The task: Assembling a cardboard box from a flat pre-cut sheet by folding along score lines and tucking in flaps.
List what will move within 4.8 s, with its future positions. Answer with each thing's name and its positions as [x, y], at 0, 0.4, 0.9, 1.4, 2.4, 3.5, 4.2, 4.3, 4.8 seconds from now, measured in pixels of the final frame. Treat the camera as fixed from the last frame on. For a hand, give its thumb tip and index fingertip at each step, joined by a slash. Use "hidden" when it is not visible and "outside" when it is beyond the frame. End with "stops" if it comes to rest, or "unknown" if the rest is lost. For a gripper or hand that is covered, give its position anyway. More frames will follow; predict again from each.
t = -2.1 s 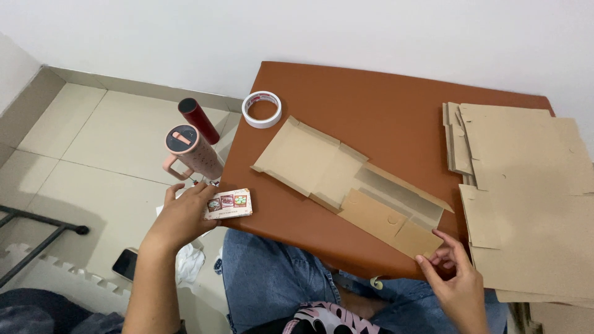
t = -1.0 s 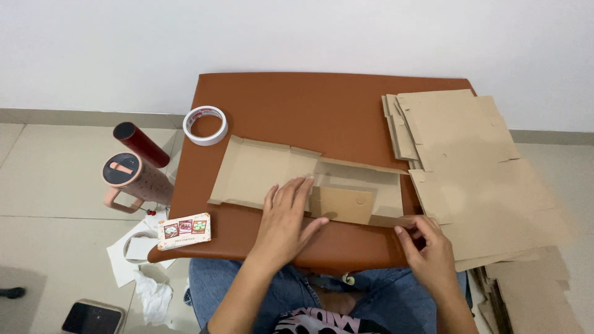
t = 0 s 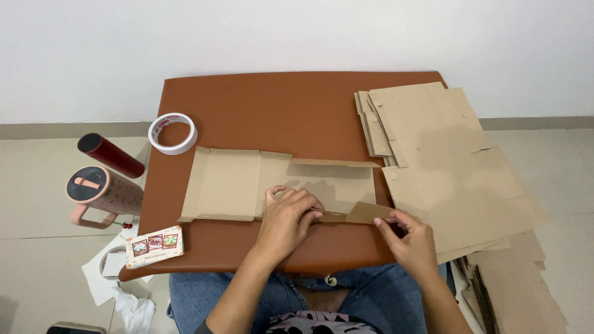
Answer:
left hand: [321, 212]/[318, 215] [326, 214]/[332, 220] [346, 227]/[340, 237] [343, 224]/[342, 237] [339, 222]/[338, 233] [332, 236]/[335, 242] [339, 234]/[341, 240] [339, 233]/[341, 238] [338, 238]/[340, 243]
right hand: [377, 223]/[384, 224] [367, 220]/[354, 206] [353, 219]/[346, 219] [354, 222]/[347, 219] [354, 226]/[346, 225] [363, 224]/[367, 222] [352, 230]/[338, 222] stops

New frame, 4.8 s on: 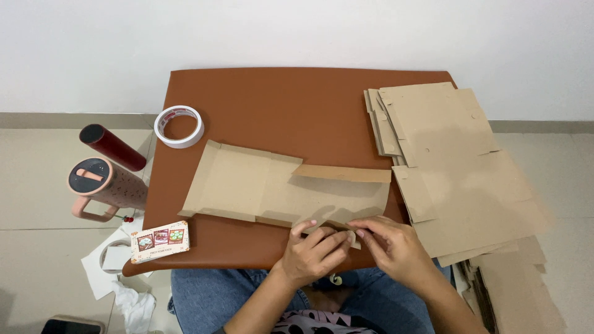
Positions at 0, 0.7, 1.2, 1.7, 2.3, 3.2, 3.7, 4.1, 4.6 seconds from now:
left hand: [346, 238]/[348, 244] [347, 241]/[341, 252] [347, 240]/[346, 245] [347, 238]/[349, 242] [344, 238]/[342, 246] [338, 231]/[345, 233] [331, 226]/[339, 232] [332, 228]/[323, 229] [296, 227]/[294, 231]
right hand: [360, 235]/[348, 226] [358, 237]/[343, 226] [361, 240]/[343, 226] [370, 241]/[344, 233] [352, 236]/[349, 240] [352, 230]/[357, 232] [352, 228]/[347, 226] [342, 233]/[341, 230] [325, 240]/[324, 233]

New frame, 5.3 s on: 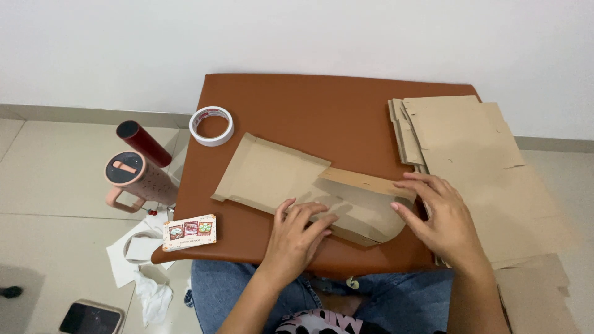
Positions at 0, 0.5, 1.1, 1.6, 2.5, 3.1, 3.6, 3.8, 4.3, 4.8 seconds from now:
brown cardboard box blank: [313, 189] [339, 187] [329, 182] [327, 182] [336, 169] [333, 171] [332, 173] [331, 172] stops
left hand: [323, 228]/[331, 217] [308, 206]/[317, 205] [330, 255]/[342, 259] [311, 249]/[323, 249] [358, 230]/[338, 237] [331, 233]/[327, 225] [331, 231]/[321, 234] [319, 235]/[319, 234] [314, 231]/[314, 233] [313, 231]/[313, 232]
right hand: [395, 207]/[394, 189] [410, 238]/[409, 223] [411, 233]/[380, 202] [380, 217]/[365, 221] [365, 231]/[357, 226] [344, 227]/[338, 231] [336, 232]/[336, 233] [333, 232]/[331, 234] [323, 234]/[328, 240] [325, 237]/[325, 241]

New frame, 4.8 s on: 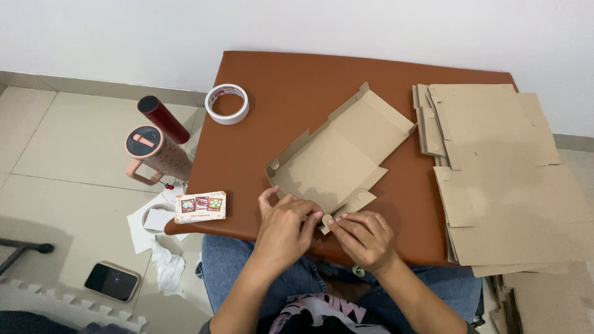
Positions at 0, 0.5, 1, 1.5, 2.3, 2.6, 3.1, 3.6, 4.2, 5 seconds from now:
left hand: [321, 216]/[320, 217] [319, 214]/[320, 214] [320, 216]/[322, 217] [323, 216]/[323, 216] [321, 215]/[319, 217] [320, 213]/[316, 220] [319, 215]/[316, 221] [320, 217]/[314, 220] [324, 216]/[323, 203] [326, 221]/[332, 206]
right hand: [332, 223]/[332, 227] [332, 226]/[327, 222] [332, 227]/[326, 223] [331, 225]/[330, 225] [333, 224]/[334, 215] [338, 213]/[337, 217] [330, 231]/[337, 228] [329, 226]/[331, 225] [332, 216]/[333, 220] [388, 188]/[380, 175]

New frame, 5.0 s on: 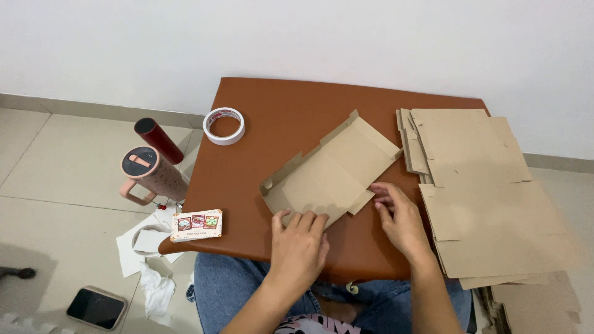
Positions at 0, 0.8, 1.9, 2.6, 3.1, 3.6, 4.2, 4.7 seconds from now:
left hand: [321, 235]/[326, 220] [317, 223]/[330, 215] [295, 224]/[311, 221] [320, 216]/[320, 226] [322, 217]/[325, 229] [327, 214]/[323, 232] [327, 221]/[325, 225] [325, 219]/[324, 224]
right hand: [379, 202]/[370, 190] [350, 207]/[348, 200] [368, 197]/[365, 188] [336, 212]/[334, 213] [335, 211]/[336, 211] [334, 212]/[336, 213] [338, 218]/[336, 215] [335, 215]/[328, 215]

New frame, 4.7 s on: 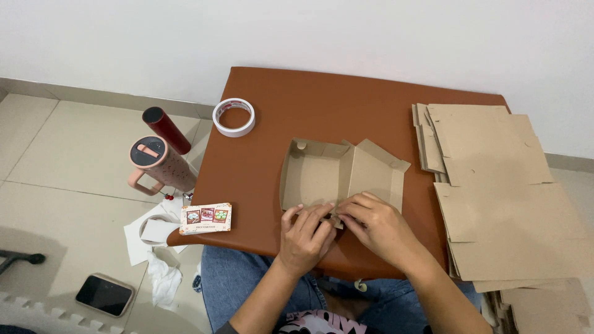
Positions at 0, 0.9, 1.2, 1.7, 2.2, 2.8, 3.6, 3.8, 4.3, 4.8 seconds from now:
brown cardboard box blank: [343, 182] [349, 181] [341, 182] [338, 180] [336, 180] [351, 183] [363, 177] [356, 173] [350, 173] [348, 173]
left hand: [334, 219]/[333, 224] [332, 216]/[328, 226] [333, 217]/[327, 229] [332, 214]/[330, 218] [330, 216]/[327, 220] [301, 229]/[317, 219] [326, 195]/[335, 190] [327, 189]/[326, 188] [317, 188]/[316, 189] [338, 211]/[330, 206]
right hand: [344, 215]/[337, 215] [341, 214]/[339, 218] [336, 211]/[336, 216] [338, 211]/[340, 213] [338, 203]/[339, 204] [396, 194]/[378, 188] [358, 233]/[364, 208] [362, 219]/[353, 209] [376, 237]/[352, 229] [380, 231]/[360, 227]

